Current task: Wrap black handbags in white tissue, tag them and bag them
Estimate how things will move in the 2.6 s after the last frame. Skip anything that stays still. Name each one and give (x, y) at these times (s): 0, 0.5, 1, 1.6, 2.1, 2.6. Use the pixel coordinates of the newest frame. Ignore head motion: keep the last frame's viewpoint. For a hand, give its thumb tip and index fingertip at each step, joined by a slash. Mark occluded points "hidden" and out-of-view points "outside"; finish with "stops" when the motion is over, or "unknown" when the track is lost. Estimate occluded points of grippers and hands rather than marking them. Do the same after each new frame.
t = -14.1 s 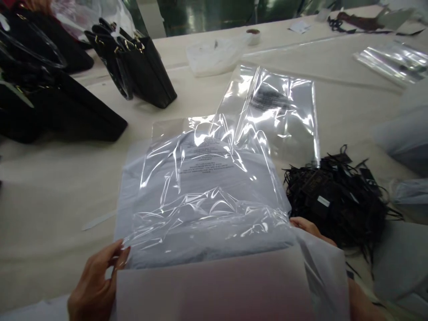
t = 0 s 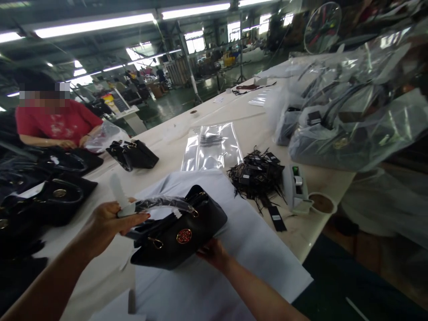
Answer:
black handbag with gold emblem: (179, 232) (178, 231) (175, 230) (170, 239) stops
white tissue sheet: (224, 267) (224, 267) (224, 267) (224, 267) (214, 268) (186, 292)
right hand: (203, 245)/(204, 239) (316, 212)/(311, 206) unknown

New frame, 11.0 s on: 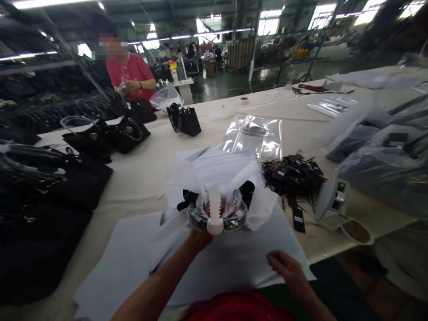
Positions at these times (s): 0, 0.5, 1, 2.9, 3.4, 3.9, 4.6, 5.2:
white tissue sheet: (221, 187) (205, 198) (206, 199) (194, 230) stops
black hang tag with string: hidden hidden hidden (280, 246) (241, 259) (229, 261) (235, 273) (230, 268)
left hand: (214, 221)/(219, 212) (216, 224)/(224, 217) (212, 223)/(220, 214) (287, 271)/(281, 263) (231, 282)/(229, 278) (206, 297)/(208, 291) (209, 314)/(214, 315) (208, 302)/(215, 302)

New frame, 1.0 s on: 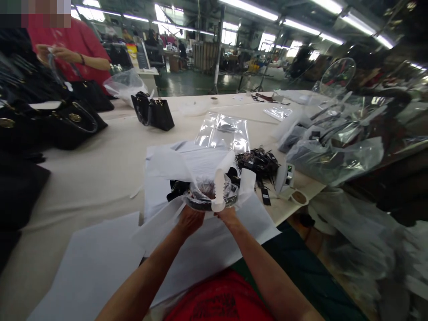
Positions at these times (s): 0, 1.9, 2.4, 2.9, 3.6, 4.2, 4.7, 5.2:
white tissue sheet: (204, 180) (197, 209) stops
black hang tag with string: hidden (260, 213) (233, 231) (227, 232) (233, 240) (227, 238) (227, 237) (234, 238)
left hand: (203, 208)/(210, 199) (269, 227)/(263, 225) (228, 251)/(224, 250) (212, 265)/(211, 263) (216, 278)/(219, 279) (212, 271)/(217, 271) (211, 274)/(218, 270) (214, 280)/(221, 276)
right hand: (210, 203)/(213, 210) (256, 226)/(256, 216) unknown

